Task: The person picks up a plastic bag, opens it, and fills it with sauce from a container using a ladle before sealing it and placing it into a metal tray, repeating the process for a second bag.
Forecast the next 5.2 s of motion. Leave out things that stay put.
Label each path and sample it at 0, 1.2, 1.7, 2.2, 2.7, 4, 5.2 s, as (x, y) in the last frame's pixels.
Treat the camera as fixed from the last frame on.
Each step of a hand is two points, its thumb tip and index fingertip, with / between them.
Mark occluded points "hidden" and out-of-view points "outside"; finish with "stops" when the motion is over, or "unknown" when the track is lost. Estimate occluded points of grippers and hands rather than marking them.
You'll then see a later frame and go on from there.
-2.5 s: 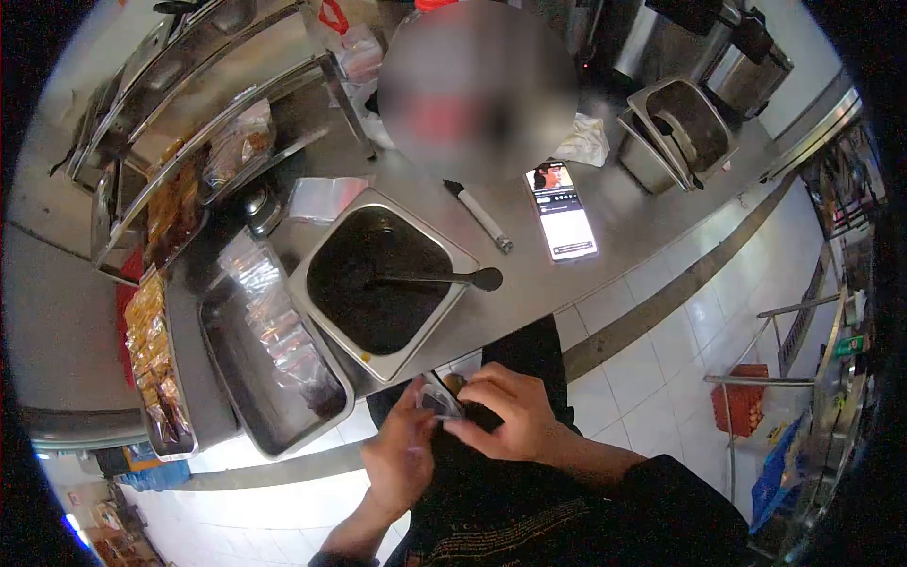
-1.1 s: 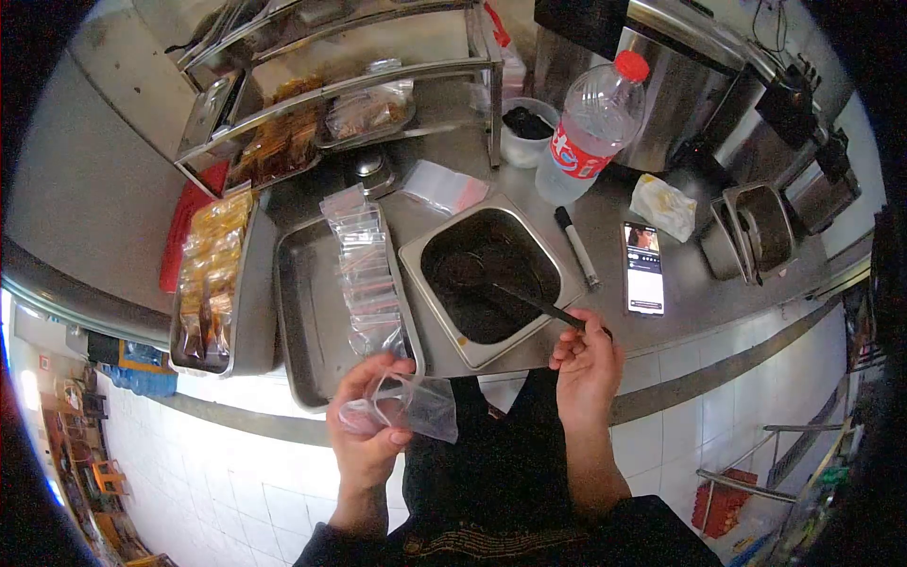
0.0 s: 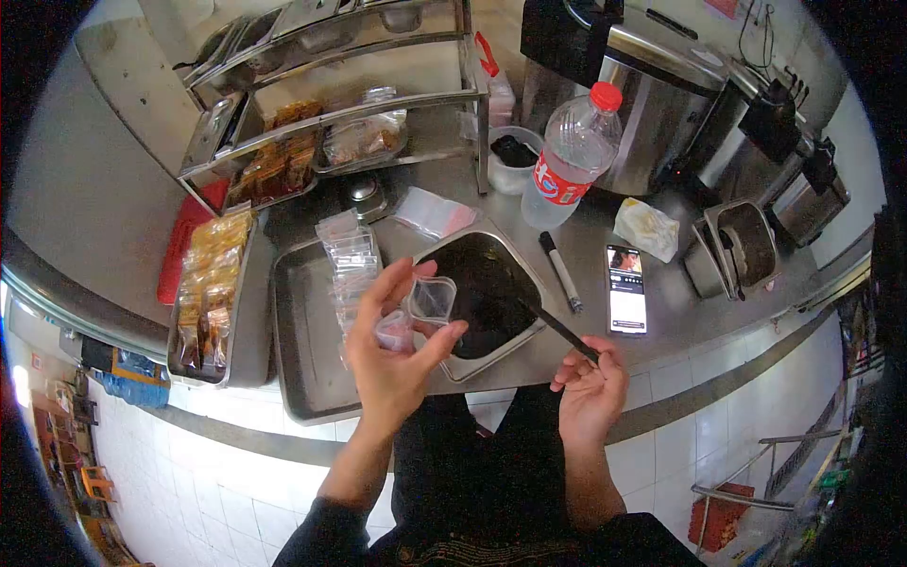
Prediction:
black ladle: (541, 316) (533, 294) (526, 304) (522, 310) (557, 262) hidden (507, 328)
small clear zip bag: (432, 302) (460, 279) (454, 282) (448, 283) (457, 278) (505, 407) (356, 371)
bunch of folded empty zip bags: (394, 333) (427, 293) (420, 297) (413, 301) (421, 299) (443, 436) (316, 396)
left hand: (460, 327)/(404, 259) (485, 294)/(416, 231) (483, 297)/(410, 232) (477, 303)/(406, 235) (489, 299)/(417, 232) (466, 452)/(464, 429) (333, 375)/(328, 366)
right hand: (613, 355)/(588, 339) (627, 392)/(602, 351) (603, 400)/(587, 377) (598, 400)/(583, 380) (651, 361)/(627, 331) (511, 414)/(524, 403) (515, 430)/(514, 418)

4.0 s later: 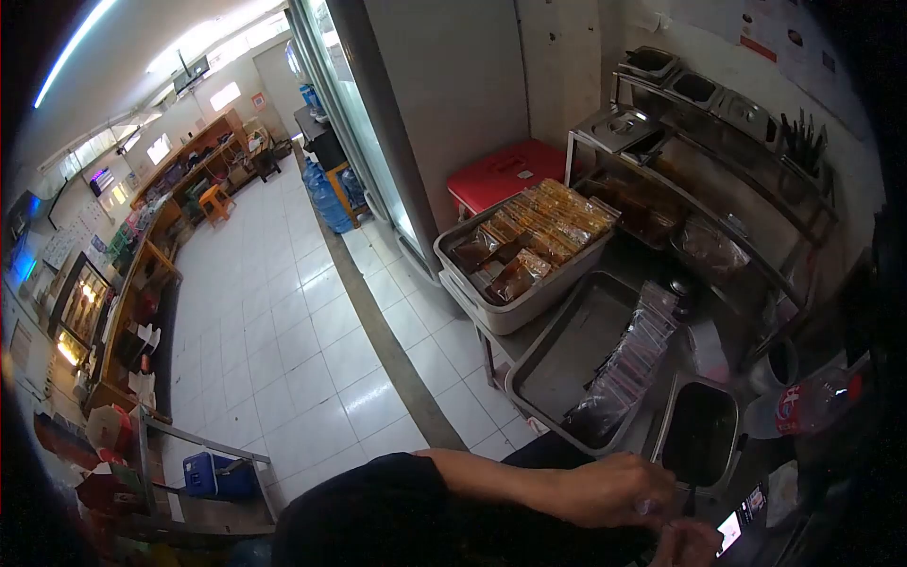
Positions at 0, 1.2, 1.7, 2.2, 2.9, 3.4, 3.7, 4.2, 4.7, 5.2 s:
small clear zip bag: (677, 519) (619, 413) (607, 421) stops
small clear zip bag: hidden hidden hidden hidden hidden hidden (614, 510) (640, 525) (622, 524) (613, 520)
bunch of folded empty zip bags: (649, 506) (586, 402) (591, 392) (589, 480) (596, 495) (595, 495) (594, 503) (565, 484) (579, 512) (586, 501)
left hand: (653, 526)/(663, 511) (608, 401)/(614, 393) (610, 402)/(609, 398) (609, 484)/(594, 484) (605, 500)/(601, 495) (607, 506)/(600, 504) (607, 516)/(599, 512) (590, 489)/(585, 488) (595, 526)/(592, 525) (596, 515)/(591, 517)
right hand: (673, 525)/(684, 526) (632, 538)/(639, 531) (632, 531)/(636, 524) (572, 511)/(592, 496) (602, 520)/(607, 519) (604, 522)/(607, 522) (618, 528)/(621, 524) (629, 544)/(634, 550) (596, 538)/(604, 542) (601, 535)/(599, 533)

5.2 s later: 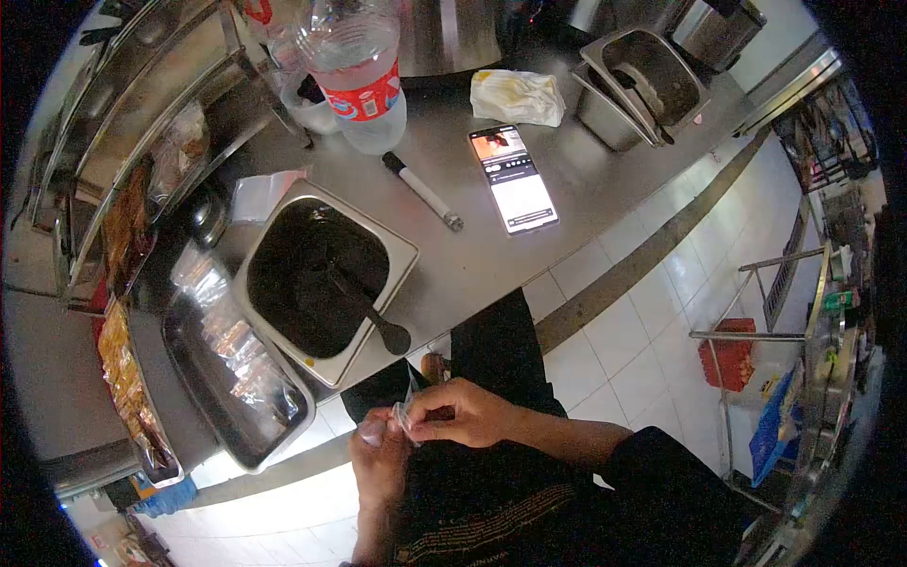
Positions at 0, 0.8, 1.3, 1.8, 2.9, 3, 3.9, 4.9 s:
black ladle: (360, 301) (360, 301) (360, 301) (360, 301) (339, 306) (341, 304) (383, 284) (405, 275)
small clear zip bag: (410, 401) (412, 398) (378, 423) (385, 445) (371, 455) (374, 452) (323, 469) (246, 458)
bunch of folded empty zip bags: (371, 432) (369, 442) (332, 445) (332, 466) (317, 485) (316, 484) (262, 492) (221, 507)
left hand: (397, 419)/(400, 422) (393, 412)/(392, 420) (334, 422)/(349, 423) (347, 458)/(344, 447) (341, 480)/(307, 444) (341, 481)/(310, 441) (264, 515)/(233, 429) (265, 513)/(164, 434)
right hand: (414, 437)/(415, 431) (436, 427)/(448, 403) (419, 430)/(415, 419) (373, 350)/(393, 290) (362, 344)/(359, 328) (364, 338)/(362, 321) (444, 281)/(425, 282) (477, 288)/(457, 282)

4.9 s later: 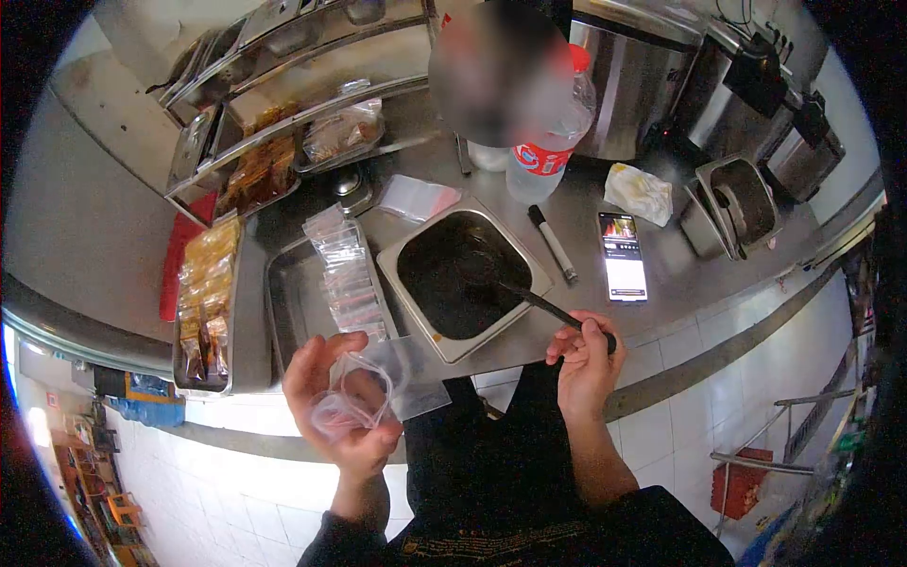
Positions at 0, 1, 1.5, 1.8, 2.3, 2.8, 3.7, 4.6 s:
black ladle: (536, 301) (538, 231) (514, 261) (518, 262) (522, 261) (533, 250) (510, 287) (519, 276)
small clear zip bag: (397, 380) (435, 271) (427, 276) (425, 276) (429, 262) (432, 264) (433, 307) (526, 394)
bunch of folded empty zip bags: (337, 417) (398, 294) (387, 291) (387, 288) (395, 282) (398, 282) (380, 340) (446, 397)
left hand: (398, 429)/(298, 336) (458, 287)/(383, 230) (452, 282)/(370, 233) (452, 279)/(370, 233) (455, 274)/(375, 228) (458, 272)/(376, 226) (463, 326)/(360, 260) (509, 402)/(483, 383)
right hand: (593, 323)/(578, 316) (654, 291)/(624, 274) (635, 326)/(608, 300) (625, 341)/(598, 312) (615, 354)/(607, 324) (631, 341)/(626, 306) (551, 296)/(549, 283) (557, 395)/(563, 383)

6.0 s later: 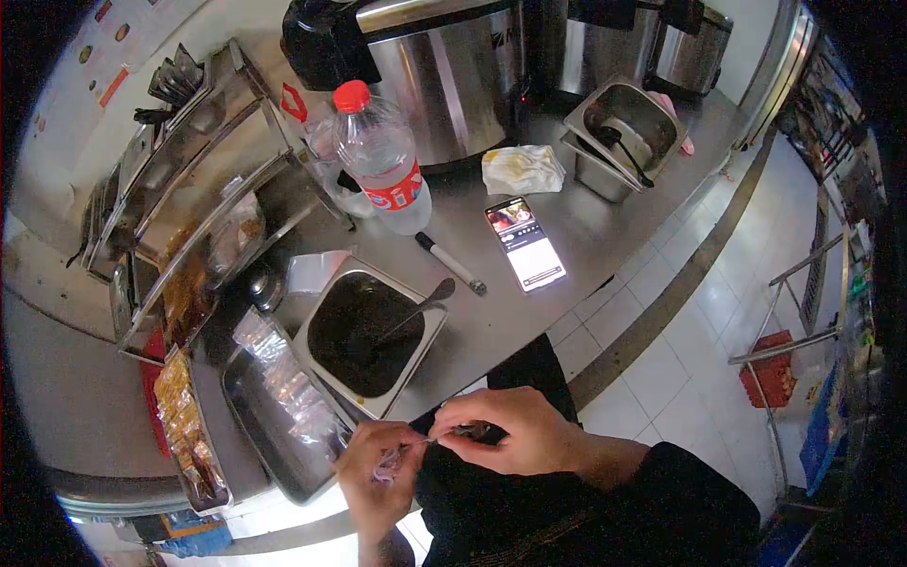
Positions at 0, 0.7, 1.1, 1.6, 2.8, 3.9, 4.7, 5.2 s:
small clear zip bag: (448, 434) (441, 440) (440, 444) (415, 463) (365, 451) (331, 431) stops
bunch of folded empty zip bags: (385, 465) (372, 473) (368, 483) (353, 503) (290, 432) (281, 445) (398, 503) (429, 446)
left hand: (422, 446)/(411, 439) (423, 453)/(406, 452) (419, 464)/(404, 464) (401, 483)/(380, 484) (303, 424)/(291, 422) (298, 435)/(273, 428) (400, 499)/(414, 492) (432, 443)/(437, 443)
right hand: (448, 446)/(445, 422) (448, 450)/(436, 405) (442, 458)/(428, 402) (418, 475)/(395, 435) (355, 463)/(346, 452) (440, 452)/(431, 445) (508, 347)/(513, 337) (439, 466)/(435, 448)

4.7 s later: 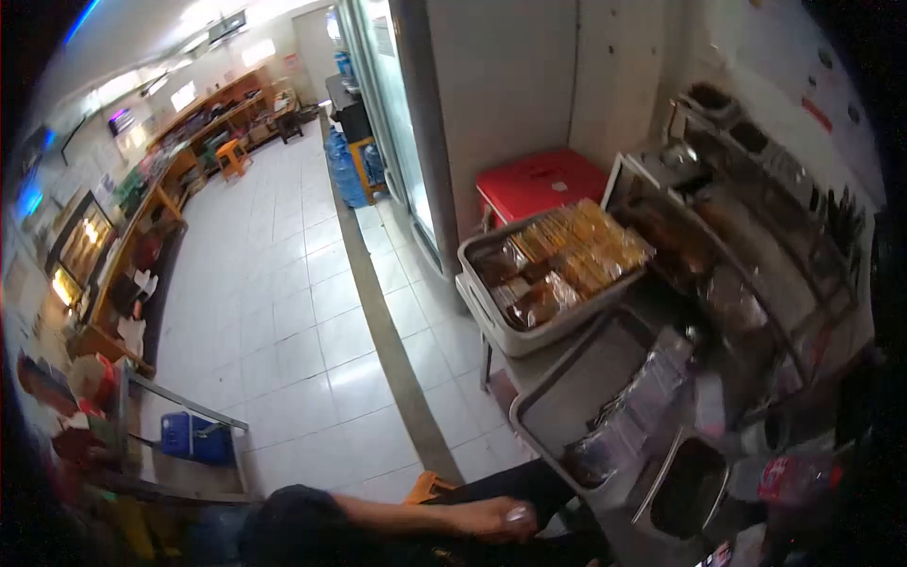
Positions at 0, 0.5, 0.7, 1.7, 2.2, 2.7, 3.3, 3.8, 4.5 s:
bunch of folded empty zip bags: (519, 519) (540, 511) hidden hidden hidden (530, 537) (555, 521) (560, 507) (566, 524)
small clear zip bag: hidden hidden hidden (527, 521) (541, 523) hidden hidden (569, 525) hidden
left hand: (530, 526)/(531, 533) (545, 516)/(542, 518) (536, 522)/(532, 522) (525, 520)/(520, 517) (530, 499)/(530, 491) (537, 559)/(535, 549) (556, 527)/(554, 526) (570, 524)/(562, 532) (558, 532)/(569, 519)
right hand: (599, 552)/(604, 553) (524, 525)/(540, 518) (524, 532)/(543, 520) (519, 539)/(522, 536) (539, 555)/(539, 554) (530, 547)/(530, 549) (557, 534)/(551, 541) (568, 534)/(558, 539) (568, 532)/(565, 537)

